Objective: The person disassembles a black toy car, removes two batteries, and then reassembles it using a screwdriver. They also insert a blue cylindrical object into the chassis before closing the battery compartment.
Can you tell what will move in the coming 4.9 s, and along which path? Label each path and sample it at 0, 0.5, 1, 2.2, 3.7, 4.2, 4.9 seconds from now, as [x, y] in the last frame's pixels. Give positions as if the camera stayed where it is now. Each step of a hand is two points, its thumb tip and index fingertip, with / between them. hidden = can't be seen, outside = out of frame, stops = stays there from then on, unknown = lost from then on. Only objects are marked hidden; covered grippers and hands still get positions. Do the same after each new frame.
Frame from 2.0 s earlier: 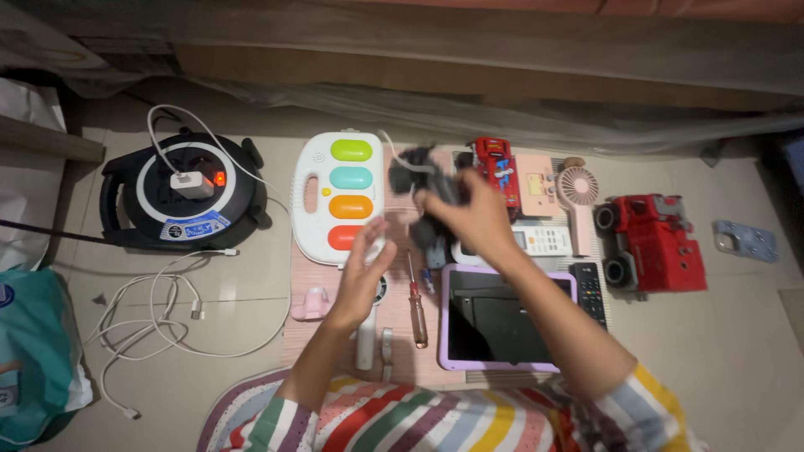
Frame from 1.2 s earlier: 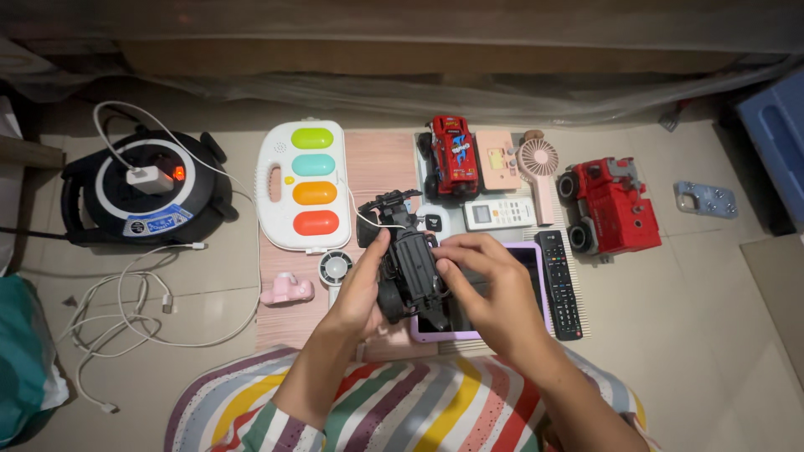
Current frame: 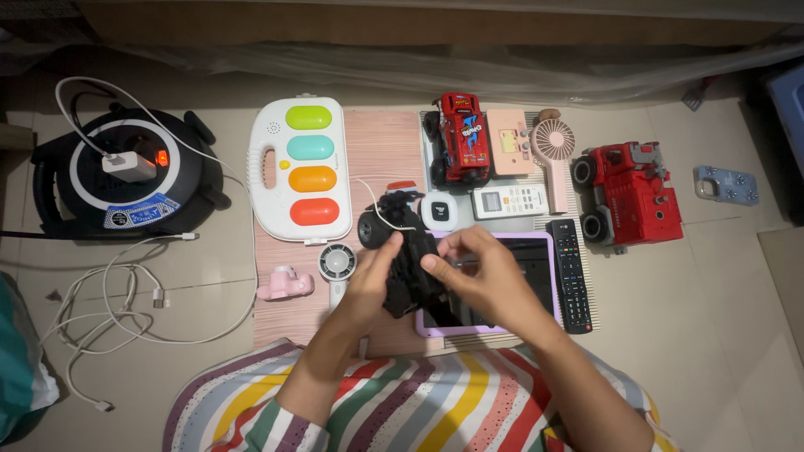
black toy car: [404, 255] [431, 226] [423, 234] [416, 230] [412, 238] [414, 243] [414, 250]
left hand: [390, 240]/[406, 247] [430, 270]/[397, 206] [426, 260]/[401, 208] [405, 251]/[423, 239] [426, 282]/[420, 248] [436, 310]/[425, 246] [420, 308]/[405, 237]
right hand: [426, 265]/[443, 255] [463, 226]/[420, 228] [456, 232]/[406, 233] [451, 236]/[413, 246] [453, 242]/[424, 255] [453, 248]/[418, 258] [452, 254]/[417, 260]

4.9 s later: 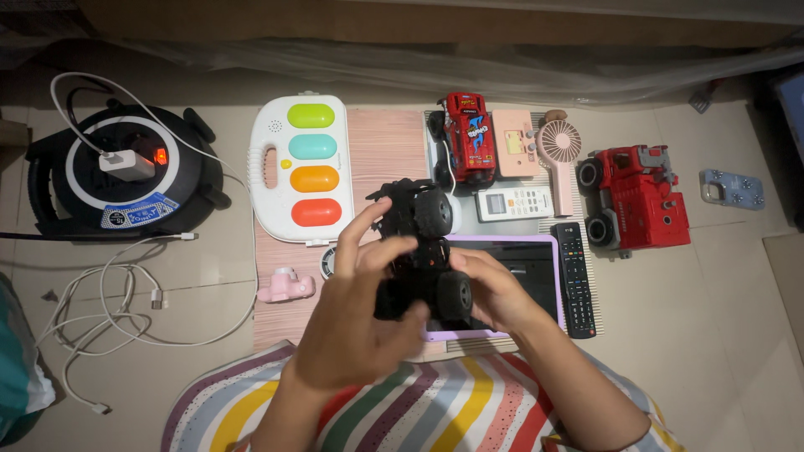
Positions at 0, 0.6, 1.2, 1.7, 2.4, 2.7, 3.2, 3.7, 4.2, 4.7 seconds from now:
black toy car: [418, 251] [410, 281] [412, 281] [406, 291] [412, 292] [416, 292] [403, 253] [397, 258] [397, 260] [386, 253]
black battery cover: hidden hidden hidden hidden hidden hidden [418, 257] [404, 273] stops
left hand: [424, 311]/[411, 239] [411, 301]/[395, 218] [412, 296]/[391, 215] [398, 316]/[384, 215] [406, 310]/[393, 226] [406, 305]/[397, 227] [372, 240]/[400, 234] [355, 233]/[414, 244] [356, 235]/[409, 238] [365, 238]/[389, 226]
right hand: [455, 255]/[419, 261] [431, 285]/[405, 276] [432, 282]/[404, 278] [422, 298]/[399, 283] [426, 299]/[406, 277] [429, 301]/[412, 274] [419, 287]/[431, 242] [443, 296]/[430, 258] [428, 284]/[450, 290] [416, 295]/[423, 268]

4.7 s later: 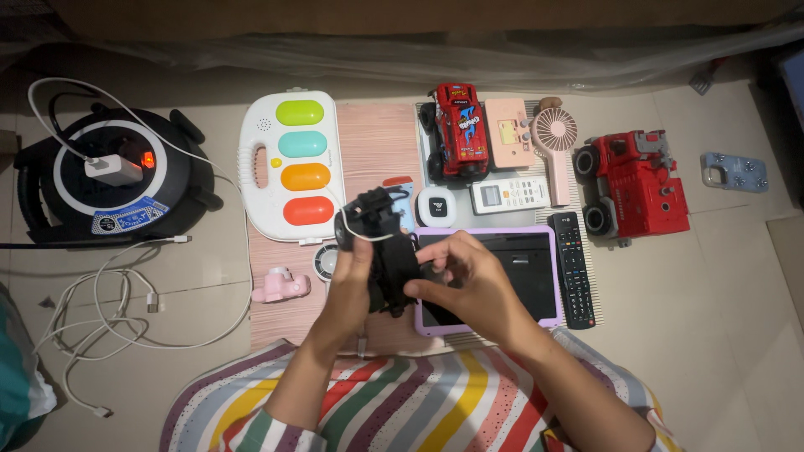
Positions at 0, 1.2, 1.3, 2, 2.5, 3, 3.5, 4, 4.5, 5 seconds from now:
black toy car: [381, 250] [399, 251] [402, 252] [380, 255] [402, 268] [394, 256] [397, 261] [398, 259] [391, 253] [393, 254]
black battery cover: [400, 264] hidden hidden [409, 257] [437, 218] [451, 214] [430, 227] [427, 226] [419, 219] [419, 215]
blue and white AA battery: hidden hidden hidden hidden [420, 278] [409, 264] [415, 267] stops
blue and white AA battery: hidden hidden hidden hidden [407, 281] [394, 269] [401, 272] [402, 270] [403, 267] [408, 271]
left hand: [359, 236]/[384, 223] [412, 257]/[382, 220] [417, 258]/[385, 221] [373, 231]/[362, 218] [394, 239]/[400, 220] [382, 234]/[418, 234] [393, 242]/[419, 246] [393, 239]/[418, 244] [385, 231]/[414, 234] [388, 235]/[409, 236]
right hand: [411, 292]/[418, 265] [413, 283]/[417, 252] [409, 281]/[414, 258] [410, 287]/[417, 238] [448, 217]/[453, 233] [472, 206]/[458, 219] [431, 231]/[429, 222] [429, 228]/[433, 216] [431, 252]/[414, 236] [433, 254]/[416, 239]

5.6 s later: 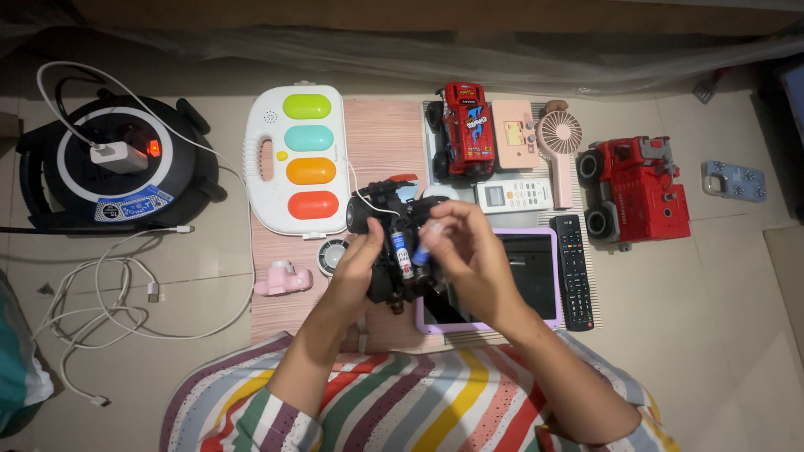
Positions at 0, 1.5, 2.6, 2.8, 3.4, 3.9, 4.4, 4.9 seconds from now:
black battery cover: [427, 207] [427, 237] [421, 201] [423, 202] [417, 203] [436, 217] [453, 205] [407, 245]
blue and white AA battery: [426, 246] hidden hidden [487, 231] [466, 263] [492, 237] [516, 213] hidden
blue and white AA battery: [402, 255] [409, 257] [458, 220] [462, 220] [435, 265] [485, 218] [508, 210] [443, 305]
left hand: [372, 218]/[417, 227] [378, 224]/[412, 247] [361, 223]/[400, 238] [364, 220]/[402, 244] [372, 220]/[406, 232] [384, 238]/[412, 235] [369, 223]/[409, 218] [370, 221]/[409, 217]
right hand: [427, 240]/[434, 214] [427, 278]/[409, 261] [487, 207]/[459, 212] [474, 216]/[457, 211] [446, 251]/[432, 261] [468, 211]/[454, 224] [478, 206]/[475, 211] [429, 269]/[423, 254]

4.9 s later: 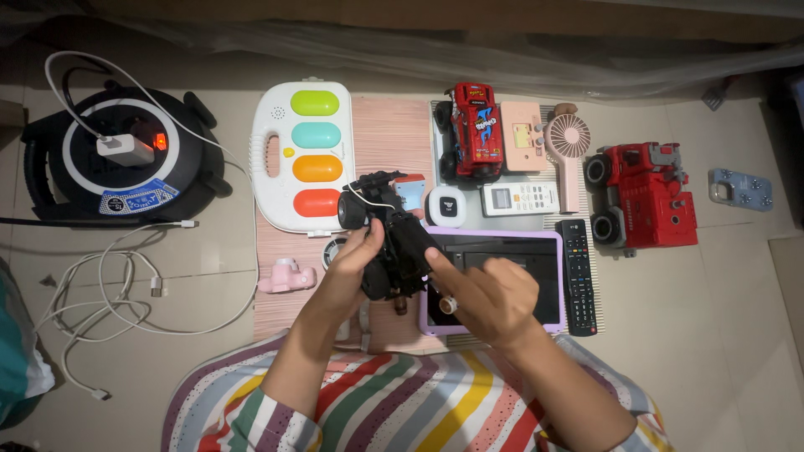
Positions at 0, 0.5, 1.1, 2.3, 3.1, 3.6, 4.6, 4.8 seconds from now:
black toy car: [387, 237] [389, 236] [386, 238] [384, 234] [389, 236] [391, 241] [397, 233] [413, 228]
blue and white AA battery: [448, 304] [437, 307] [436, 305] [458, 285] [470, 279] [465, 279] [439, 267] [443, 259]
left hand: [376, 217]/[414, 214] [378, 217]/[418, 216] [370, 216]/[413, 216] [395, 237]/[416, 214] [386, 230]/[419, 219] [402, 254]/[418, 223] [382, 243]/[399, 216] [382, 242]/[389, 199]
right hand: [435, 267]/[430, 252] [430, 269]/[420, 254] [425, 277]/[414, 258] [435, 287]/[431, 250] [435, 286]/[435, 293] [428, 275]/[434, 243] [408, 279]/[423, 233] [409, 280]/[427, 246]

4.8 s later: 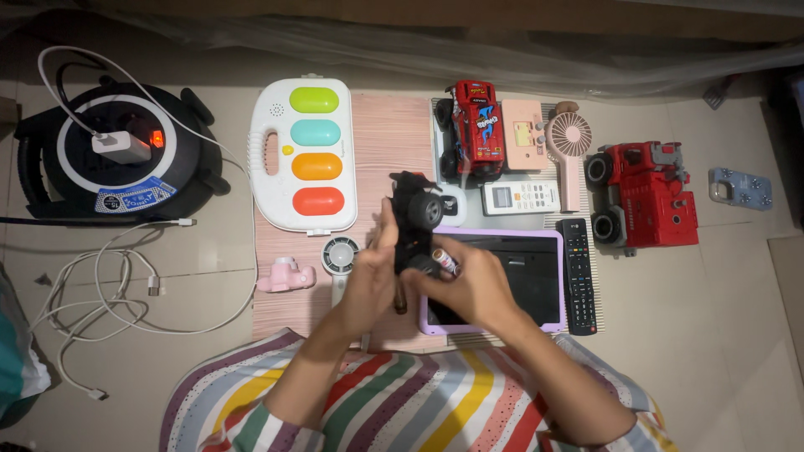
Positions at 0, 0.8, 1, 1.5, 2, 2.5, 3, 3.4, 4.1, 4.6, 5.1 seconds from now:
black toy car: [415, 229] [408, 229] [400, 233] [412, 217] [411, 217] [399, 220] [383, 241] [381, 243] [382, 243] [391, 251] [408, 249]
black battery cover: hidden hidden hidden hidden hidden hidden [402, 251] [400, 247] [401, 256] [409, 268] hidden
blue and white AA battery: hidden hidden hidden hidden hidden [448, 267] hidden hidden [465, 283] [463, 274] hidden
blue and white AA battery: [445, 260] [450, 245] [440, 250] [454, 233] [450, 234] [441, 254] [458, 284] [453, 294] [458, 270] [454, 263] [438, 271]
left hand: [384, 243]/[390, 199] [380, 264]/[374, 205] [362, 245]/[374, 199] [399, 233]/[393, 202] [399, 236]/[396, 206] [391, 240]/[383, 215] [377, 240]/[428, 225] [375, 238]/[425, 233] [376, 282]/[426, 226] [382, 291]/[425, 239] [407, 293]/[427, 265]
right hand: [410, 280]/[428, 246] [434, 259]/[412, 246] [423, 263]/[407, 251] [444, 242]/[416, 237] [439, 242]/[412, 235] [410, 260]/[416, 224] [422, 283]/[417, 240] [421, 290]/[422, 252] [416, 274]/[417, 256] [420, 272]/[429, 275] [417, 288]/[436, 271]

